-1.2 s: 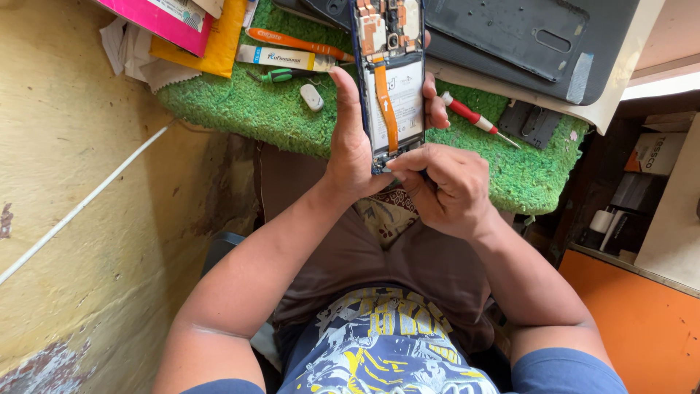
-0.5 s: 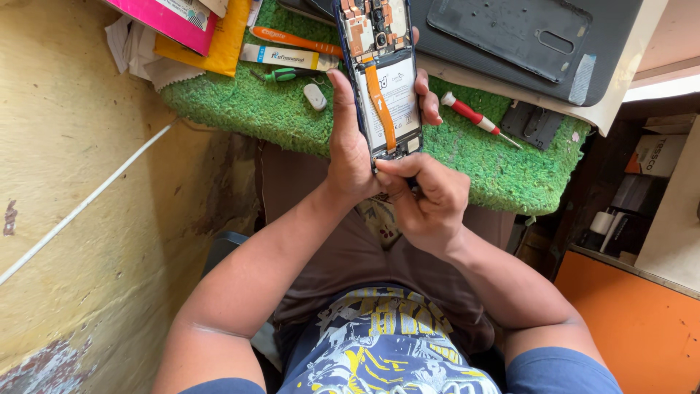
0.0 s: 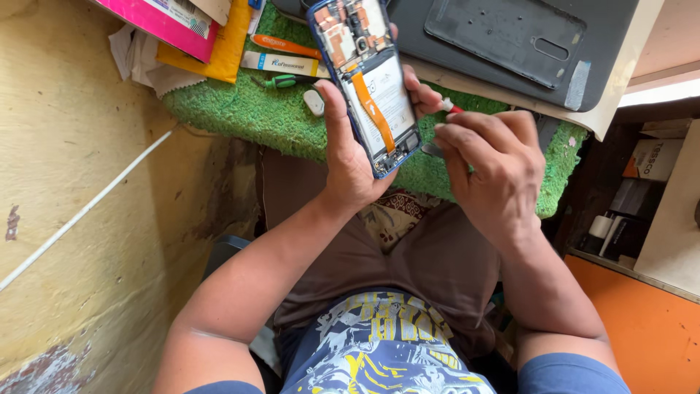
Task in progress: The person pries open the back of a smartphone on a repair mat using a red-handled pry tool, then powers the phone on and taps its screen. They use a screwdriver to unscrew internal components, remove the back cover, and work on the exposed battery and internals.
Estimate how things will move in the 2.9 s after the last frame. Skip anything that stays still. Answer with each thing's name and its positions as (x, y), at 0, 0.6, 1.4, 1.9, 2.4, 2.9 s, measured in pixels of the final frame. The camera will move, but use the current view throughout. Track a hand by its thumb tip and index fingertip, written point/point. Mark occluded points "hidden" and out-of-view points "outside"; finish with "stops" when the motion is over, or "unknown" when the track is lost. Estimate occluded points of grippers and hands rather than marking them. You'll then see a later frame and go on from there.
left hand: (314, 89)/(388, 40) (319, 103)/(387, 63) (326, 96)/(390, 45) (325, 102)/(390, 55) (342, 107)/(398, 76) (330, 93)/(408, 73)
right hand: (449, 144)/(446, 135) (390, 177)/(396, 170) (437, 145)/(442, 143) (396, 175)/(398, 168) (392, 175)/(400, 168) (440, 174)/(444, 167)

